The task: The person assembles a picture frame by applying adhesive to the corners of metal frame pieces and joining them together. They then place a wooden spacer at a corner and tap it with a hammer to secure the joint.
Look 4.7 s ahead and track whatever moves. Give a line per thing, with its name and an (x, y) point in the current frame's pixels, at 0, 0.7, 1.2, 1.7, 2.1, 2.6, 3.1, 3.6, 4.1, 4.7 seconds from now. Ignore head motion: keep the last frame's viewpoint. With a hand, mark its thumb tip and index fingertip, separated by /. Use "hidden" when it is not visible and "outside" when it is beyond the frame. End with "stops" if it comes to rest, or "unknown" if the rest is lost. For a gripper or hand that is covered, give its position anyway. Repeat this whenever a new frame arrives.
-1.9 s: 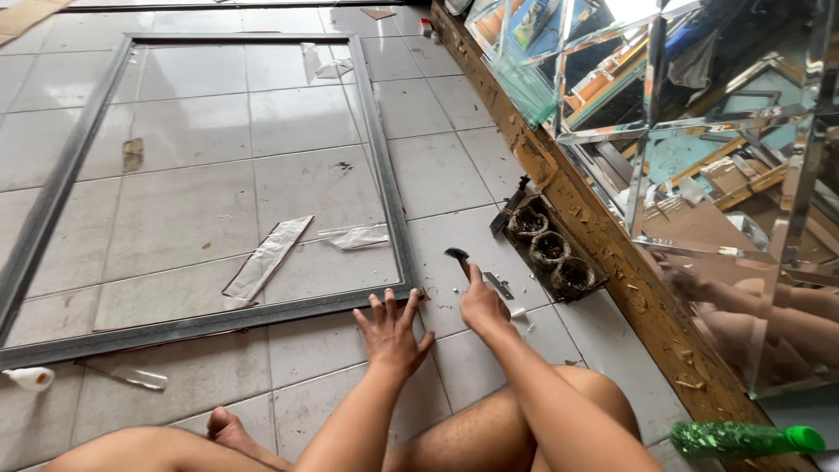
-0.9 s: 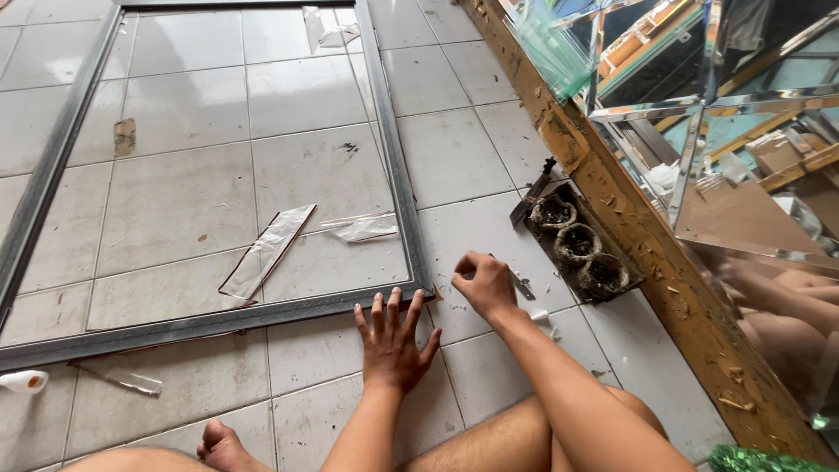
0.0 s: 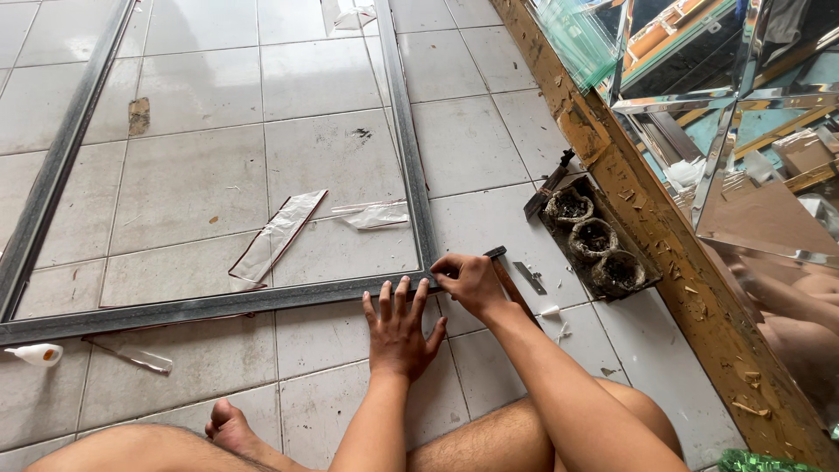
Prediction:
small hammer with wooden handle: (510, 287) (510, 287) (510, 287) (510, 287) (510, 287) (479, 282) (445, 298) (458, 276) (449, 279) (436, 283)
left hand: (446, 326)/(428, 287) (446, 326)/(428, 287) (446, 326)/(429, 287) (446, 325)/(428, 286) (447, 325)/(429, 287) (444, 327)/(424, 287) (448, 328)/(422, 287) (448, 328)/(422, 289) (445, 323)/(409, 280) (449, 324)/(410, 276)
right hand: (437, 282)/(431, 277) (437, 278)/(432, 274) (436, 281)/(431, 276) (436, 282)/(433, 276) (445, 275)/(448, 267) (470, 280)/(469, 274) (442, 294)/(442, 275) (455, 277)/(454, 258) (453, 289)/(449, 271) (440, 292)/(442, 277)

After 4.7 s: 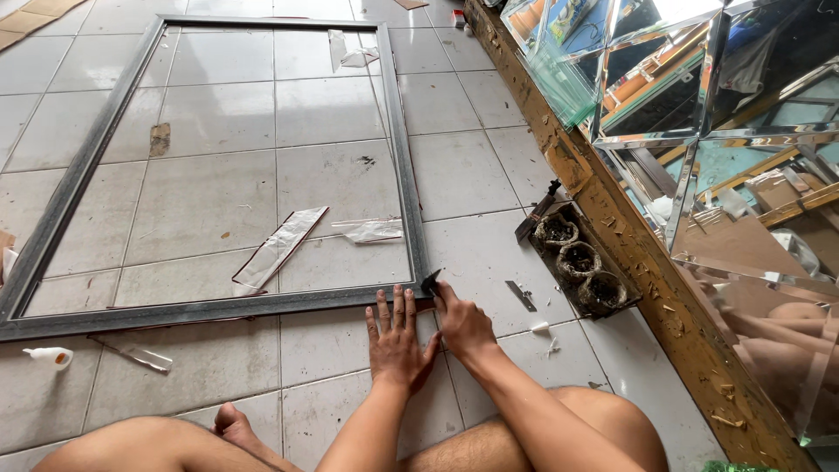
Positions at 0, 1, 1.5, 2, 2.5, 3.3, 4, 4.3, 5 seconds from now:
small hammer with wooden handle: (435, 291) (432, 280) (476, 291) (496, 308) stops
left hand: (446, 334)/(411, 286) (447, 335)/(411, 288) (450, 338)/(419, 291) (445, 340)/(421, 301) (445, 339)/(420, 295) (440, 336)/(416, 295) (448, 348)/(435, 315) (450, 349)/(439, 315) (447, 343)/(429, 302)
right hand: (438, 303)/(440, 290) (436, 294)/(441, 282) (481, 311)/(485, 287) (563, 279)/(563, 271) (535, 302)/(531, 295) (470, 259)/(476, 257) (439, 277)/(446, 277) (431, 282)/(433, 279) (444, 276)/(444, 267)

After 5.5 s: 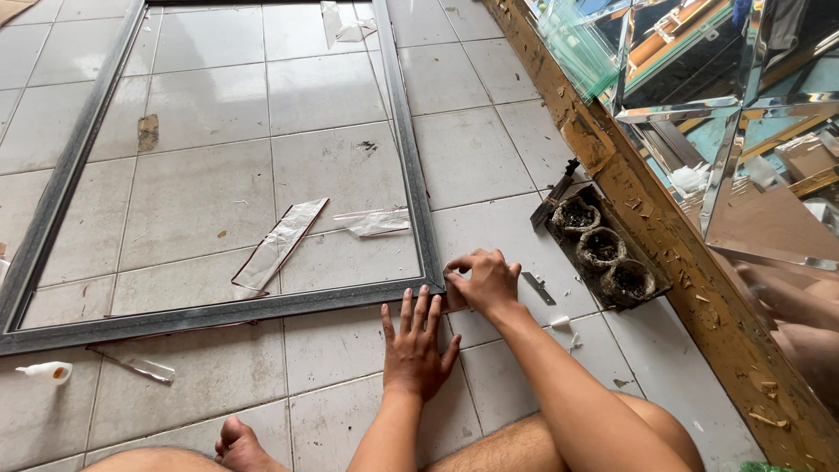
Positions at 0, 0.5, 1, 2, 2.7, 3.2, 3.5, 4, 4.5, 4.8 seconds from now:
small hammer with wooden handle: (519, 333) (519, 333) (519, 333) (519, 333) (505, 289) (461, 297) (453, 293) (443, 306) stops
right hand: (445, 281)/(446, 274) (458, 266)/(462, 267) (438, 277)/(437, 269) (443, 281)/(420, 251) (499, 297)/(506, 300) (463, 296)/(462, 289) (462, 295)/(460, 268) (450, 305)/(447, 277) (450, 309)/(451, 286) (449, 306)/(452, 284)

